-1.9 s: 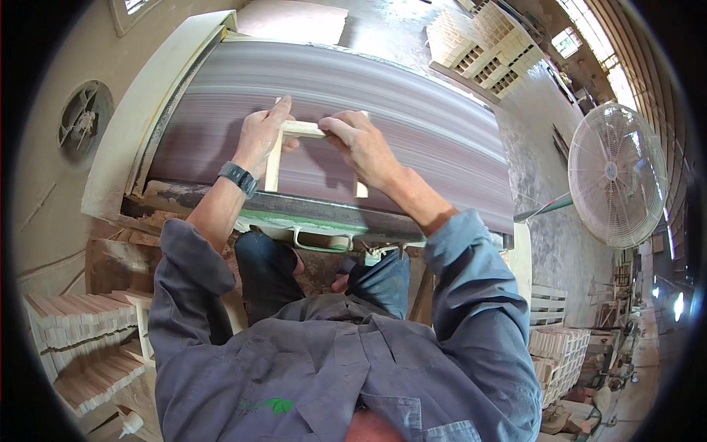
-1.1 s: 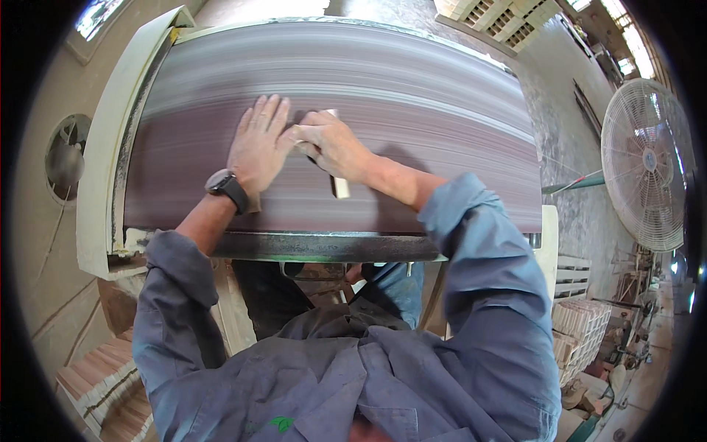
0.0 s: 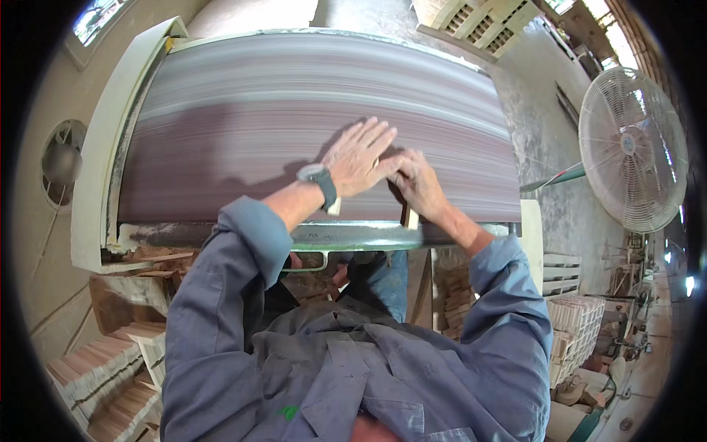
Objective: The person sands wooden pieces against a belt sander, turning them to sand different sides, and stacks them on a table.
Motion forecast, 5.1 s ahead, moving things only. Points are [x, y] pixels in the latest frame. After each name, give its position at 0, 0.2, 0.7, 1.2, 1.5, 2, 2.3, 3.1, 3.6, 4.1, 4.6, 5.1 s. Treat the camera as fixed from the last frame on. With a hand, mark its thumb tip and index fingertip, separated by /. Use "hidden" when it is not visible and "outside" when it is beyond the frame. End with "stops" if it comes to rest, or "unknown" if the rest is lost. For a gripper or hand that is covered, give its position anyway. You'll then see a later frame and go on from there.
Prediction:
H-shaped wooden piece: [373, 172] [376, 224] [287, 172] [283, 131] [295, 113] [356, 125] [321, 156] [291, 116] [297, 100] [339, 93] [370, 144] [261, 353]
left hand: [398, 162]/[394, 129] [357, 211]/[383, 199] [250, 83]/[246, 118] [253, 85]/[253, 107] [262, 71]/[261, 93] [331, 78]/[326, 99] [287, 80]/[283, 109] [213, 81]/[250, 91] [242, 86]/[261, 102] [286, 76]/[299, 84] [306, 105]/[329, 118] [276, 346]/[263, 329]
right hand: [389, 175]/[389, 169] [389, 215]/[384, 207] [369, 116]/[340, 102] [314, 92]/[316, 98] [325, 80]/[326, 86] [388, 99]/[387, 102] [390, 160]/[406, 119] [328, 99]/[323, 124] [326, 83]/[326, 108] [367, 82]/[365, 109] [400, 136]/[395, 156] [282, 326]/[257, 294]

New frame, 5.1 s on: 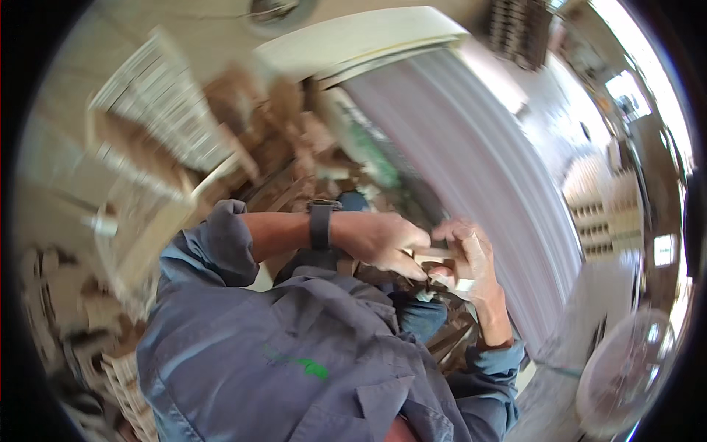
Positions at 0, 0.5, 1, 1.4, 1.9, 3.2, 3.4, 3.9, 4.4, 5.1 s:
H-shaped wooden piece: [435, 263] [213, 167] [211, 180] hidden hidden [220, 171] stops
H-shaped wooden piece: hidden hidden hidden hidden [419, 422] [451, 179] [436, 168] [443, 165] [457, 191] [481, 211]
left hand: [415, 274]/[407, 256] [228, 173]/[219, 166] [224, 176]/[210, 175] [248, 181]/[232, 165] [390, 242]/[390, 220] [453, 146]/[442, 146] [449, 136]/[449, 119] [459, 141]/[465, 123] unknown
right hand: [426, 266]/[443, 233] [412, 276]/[422, 235] [442, 298]/[459, 266] [509, 366]/[529, 359] [417, 440]/[419, 437] [459, 185]/[462, 174] [440, 170]/[441, 162] [449, 165]/[451, 160] [472, 195]/[473, 188] [492, 216]/[494, 210]

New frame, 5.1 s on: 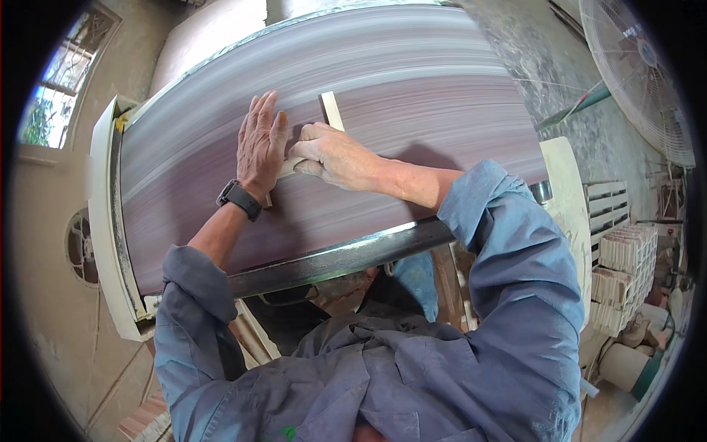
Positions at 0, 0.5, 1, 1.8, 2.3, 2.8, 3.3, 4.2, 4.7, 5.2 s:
H-shaped wooden piece: [300, 162] [353, 220] [241, 209] [236, 181] [252, 179] [265, 152] [295, 150] [366, 209] [246, 181] [241, 168]
left hand: [284, 116]/[271, 93] [314, 240]/[319, 190] [161, 268]/[190, 250] [207, 168]/[191, 150] [225, 167]/[209, 142] [249, 132]/[232, 108] [279, 128]/[263, 100] [277, 254]/[311, 200] [126, 194]/[148, 216] [177, 163]/[180, 183]
right hand: [300, 170]/[294, 161] [355, 245]/[346, 228] [222, 274]/[200, 241] [225, 195]/[215, 188] [245, 189]/[234, 184] [258, 159]/[251, 152] [287, 157]/[282, 149] [352, 241]/[343, 226] [224, 198]/[234, 161] [239, 137]/[246, 137]

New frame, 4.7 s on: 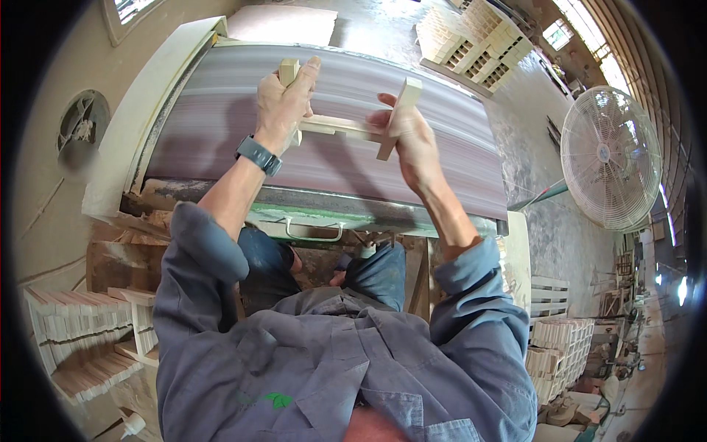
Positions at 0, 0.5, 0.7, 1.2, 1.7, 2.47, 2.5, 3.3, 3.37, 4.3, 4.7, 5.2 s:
H-shaped wooden piece: [342, 127] [318, 120] [318, 110] [351, 105] [359, 135] [302, 159] [304, 151] [334, 95] [337, 93] [384, 136] [342, 184] [257, 216]
left hand: [320, 63]/[310, 87] [298, 88]/[288, 101] [295, 84]/[284, 97] [317, 80]/[305, 95] [337, 101]/[328, 118] [272, 95]/[284, 117] [265, 93]/[285, 113] [277, 73]/[300, 101] [278, 72]/[301, 100] [323, 98]/[346, 130] [254, 160]/[308, 209] [162, 246]/[167, 213]
right hand: [389, 108]/[375, 104] [341, 104]/[340, 108] [335, 100]/[334, 104] [356, 99]/[356, 104] [374, 129]/[373, 134] [341, 161]/[332, 148] [337, 165]/[335, 150] [347, 90]/[347, 112] [349, 90]/[348, 110] [402, 129]/[398, 149] [384, 124]/[379, 145] [322, 147]/[323, 161]

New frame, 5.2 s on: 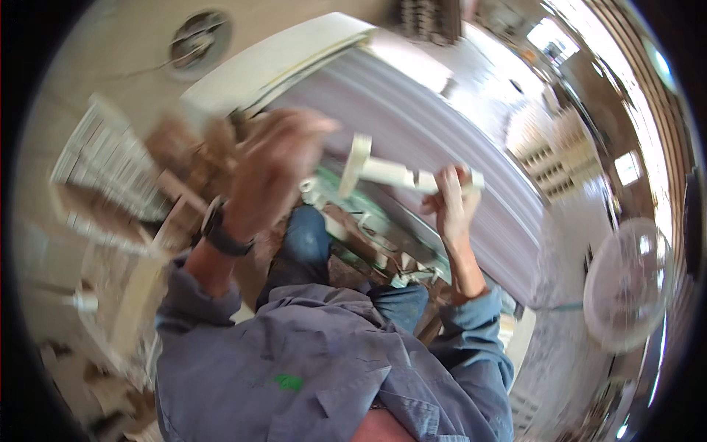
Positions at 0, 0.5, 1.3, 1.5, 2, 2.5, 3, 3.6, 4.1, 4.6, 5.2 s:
H-shaped wooden piece: [411, 178] [266, 213] [168, 232] [167, 236] hidden hidden hidden [179, 209] stops
H-shaped wooden piece: hidden hidden hidden hidden hidden [443, 402] [480, 409] [427, 202] [384, 156] [398, 159] [432, 175]
left hand: [320, 151]/[326, 136] [286, 222]/[271, 218] [174, 215]/[165, 216] [171, 223]/[161, 223] [303, 231]/[301, 220] [379, 273]/[380, 266] [393, 275]/[396, 269] [418, 168]/[413, 176] [390, 135]/[391, 114] [404, 142]/[404, 119] [438, 158]/[439, 137]
right hand: [449, 167]/[438, 178] [349, 247]/[364, 185] [383, 270]/[392, 236] [393, 274]/[402, 243] [471, 321]/[495, 307] [444, 415]/[450, 416] [469, 407]/[477, 407] [435, 214]/[438, 200] [391, 160]/[388, 154] [401, 166]/[400, 159] [436, 182]/[435, 172]

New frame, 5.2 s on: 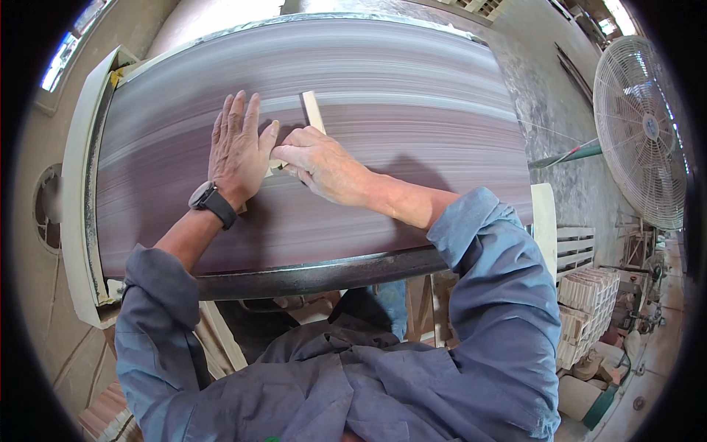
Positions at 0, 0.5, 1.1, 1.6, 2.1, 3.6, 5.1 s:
H-shaped wooden piece: [282, 161] [298, 177] [339, 174] [346, 319] [215, 226] [267, 147] [198, 268]
left hand: [273, 128]/[253, 96] [289, 144]/[269, 108] [337, 138]/[320, 103] [286, 378]/[289, 302] [152, 213]/[185, 211] [257, 140]/[235, 106] [46, 245]/[122, 235]
right hand: [290, 171]/[276, 161] [305, 190]/[293, 178] [345, 187]/[336, 171] [361, 302]/[342, 284] [230, 248]/[209, 231] [263, 152]/[254, 139] [303, 204]/[238, 175]

